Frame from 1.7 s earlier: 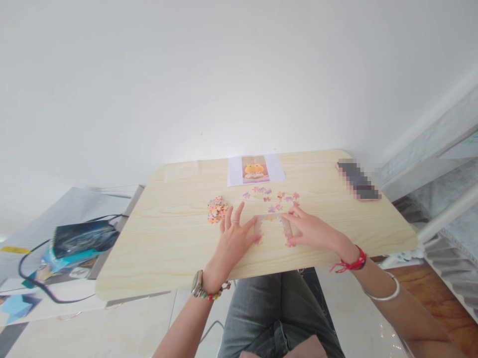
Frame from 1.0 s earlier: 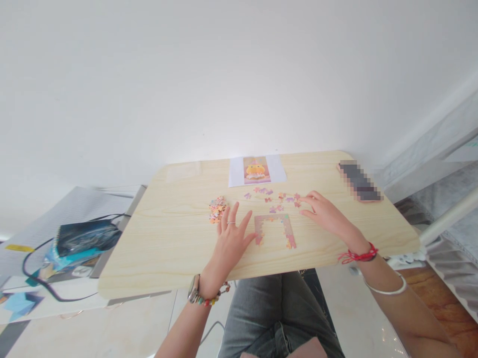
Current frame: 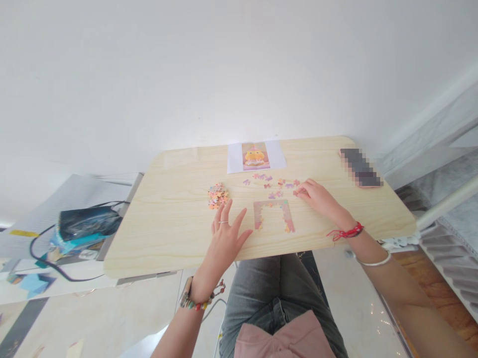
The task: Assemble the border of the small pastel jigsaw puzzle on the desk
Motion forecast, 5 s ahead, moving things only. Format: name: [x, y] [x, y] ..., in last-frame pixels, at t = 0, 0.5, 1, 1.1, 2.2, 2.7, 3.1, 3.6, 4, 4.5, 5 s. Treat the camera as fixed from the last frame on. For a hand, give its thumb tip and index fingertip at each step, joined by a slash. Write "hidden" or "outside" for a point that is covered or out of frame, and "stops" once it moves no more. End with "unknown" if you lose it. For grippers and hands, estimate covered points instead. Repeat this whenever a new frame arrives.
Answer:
small pink puzzle piece: [296, 193] [284, 208] [259, 234] [258, 235] [263, 241] [261, 240] [262, 235] [297, 194] stops
pink and orange puzzle piece: [282, 182] [282, 182] [282, 182] [282, 182] [282, 182] [282, 182] [282, 182] [282, 182] [282, 182] [280, 182] [272, 227]
left hand: [248, 229]/[246, 211] [249, 231]/[249, 215] [251, 243]/[257, 230] [250, 244]/[257, 230] [253, 241]/[259, 235] [253, 242]/[256, 240] [251, 242]/[255, 233] [251, 223]/[253, 216] [248, 219]/[252, 213] [246, 221]/[249, 214] [250, 230]/[252, 223]
right hand: [300, 194]/[297, 197] [289, 211]/[288, 211] [260, 235]/[262, 233] [259, 234]/[262, 234] [266, 242]/[267, 242] [262, 241]/[265, 242] [264, 236]/[266, 236] [301, 196]/[302, 197] [297, 185]/[294, 189] [284, 180]/[288, 186] [275, 228]/[278, 233]

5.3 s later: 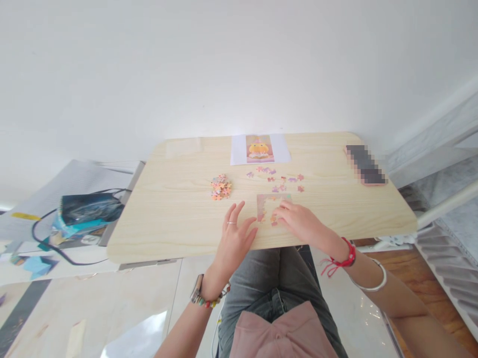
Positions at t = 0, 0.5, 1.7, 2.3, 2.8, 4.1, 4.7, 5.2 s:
pink and orange puzzle piece: [274, 219] [273, 220] [262, 222] stops
small pink puzzle piece: [300, 177] [300, 177] [300, 177] [300, 177] [300, 177] hidden [293, 177] [310, 170]
left hand: [253, 228]/[257, 221] [257, 232]/[260, 227] [256, 225]/[260, 221] [258, 220]/[261, 219] [248, 208]/[251, 204] [249, 204]/[252, 200] [247, 210]/[250, 205] [242, 210]/[245, 206]
right hand: [278, 220]/[275, 222] [276, 220]/[277, 221] [263, 222]/[265, 224] [265, 225]/[266, 229] [307, 196]/[300, 195] [286, 181]/[283, 184] [291, 180]/[292, 182] [309, 174]/[304, 172]

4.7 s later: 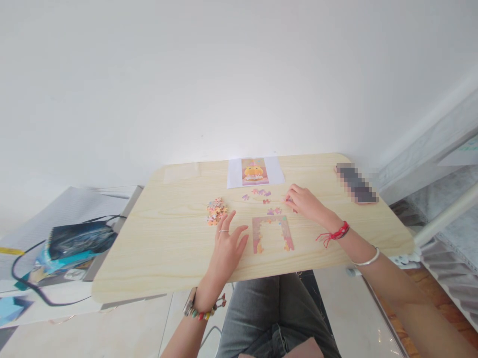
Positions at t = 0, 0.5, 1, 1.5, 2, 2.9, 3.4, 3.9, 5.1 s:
small pink puzzle piece: [288, 199] [304, 191] [296, 199] [278, 235] [259, 256] [265, 262] [290, 259] [291, 256] [289, 247]
left hand: [244, 235]/[247, 229] [239, 235]/[242, 230] [240, 235]/[244, 230] [246, 242]/[248, 237] [246, 250]/[249, 243] [247, 252]/[251, 245] [255, 252]/[259, 244] [265, 256]/[270, 248] [261, 243]/[265, 226]
right hand: [286, 201]/[288, 203] [303, 194]/[299, 193] [296, 200]/[296, 202] [281, 237]/[280, 237] [262, 255]/[264, 256] [267, 258]/[270, 260] [295, 260]/[296, 261] [295, 254]/[296, 257] [297, 242]/[289, 230]

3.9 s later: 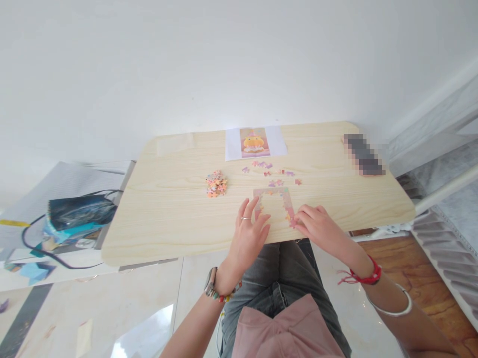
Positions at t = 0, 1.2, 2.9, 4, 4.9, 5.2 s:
small pink puzzle piece: [294, 224] [290, 213] stops
small pink puzzle piece: [267, 173] [267, 173] [263, 169] [267, 219] [261, 221] [263, 222]
left hand: [266, 225]/[270, 218] [262, 214]/[265, 198] [249, 207]/[248, 188] [252, 222]/[256, 211] [258, 225]/[256, 225] [260, 225]/[259, 224]
right hand: [295, 224]/[295, 226] [298, 212]/[290, 201] [264, 172]/[268, 175] [271, 217]/[272, 218] [279, 216]/[274, 213] [279, 224]/[274, 222]

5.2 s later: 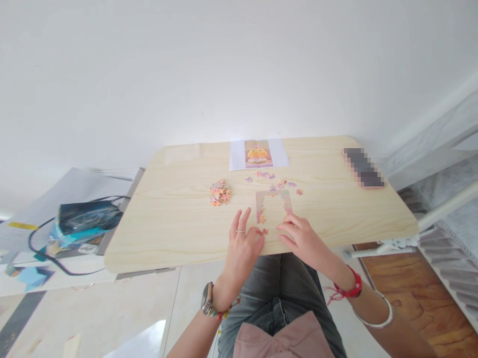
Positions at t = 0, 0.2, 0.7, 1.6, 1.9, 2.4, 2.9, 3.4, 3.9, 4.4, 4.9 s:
small pink puzzle piece: [300, 192] [300, 192] [300, 192] [300, 192] [295, 193] [293, 193] [260, 225] stops
small pink puzzle piece: [264, 232] [265, 229] [274, 216] [301, 181] [301, 181] [301, 181] [301, 181] [301, 181] [301, 181] [301, 181] hidden
left hand: [262, 235]/[261, 235] [259, 233]/[263, 233] [255, 227]/[257, 222] [247, 225]/[249, 219] [246, 225]/[248, 219] [247, 224]/[249, 218] [252, 226]/[255, 221] [256, 229]/[261, 227] [257, 227]/[262, 227] [248, 218]/[250, 211] [247, 215]/[249, 209]
right hand: [281, 235]/[276, 232] [269, 234]/[266, 233] [278, 216]/[279, 219] [300, 195]/[299, 195] [300, 194]/[300, 198] [297, 194]/[296, 195] [263, 224]/[264, 224] [263, 225]/[264, 225] [263, 228]/[261, 227] [308, 186]/[303, 185] [290, 181]/[288, 184]

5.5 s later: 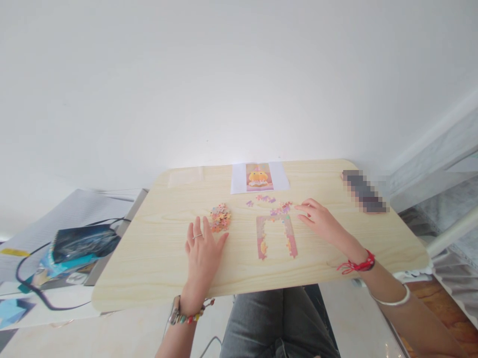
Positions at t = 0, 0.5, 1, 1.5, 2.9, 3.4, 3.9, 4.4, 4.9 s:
small pink puzzle piece: hidden hidden hidden hidden [299, 205] [284, 237] [271, 263] [271, 266] [269, 262]
pile of colorful puzzle pieces: [220, 217] [227, 211] [237, 209] stops
left hand: [224, 231]/[208, 216] [232, 223]/[226, 208] [242, 221]/[237, 205] [240, 228]/[240, 211] [244, 247]/[236, 231] [254, 252]/[253, 235] [257, 270]/[263, 260] [263, 269]/[267, 265] [256, 265]/[258, 260]
right hand: [301, 215]/[292, 211] [304, 218]/[293, 213] [301, 219]/[292, 215] [301, 219]/[291, 215] [303, 205]/[304, 210] [293, 237]/[291, 244] [276, 262]/[277, 266] [274, 266]/[274, 268] [270, 260]/[270, 264]

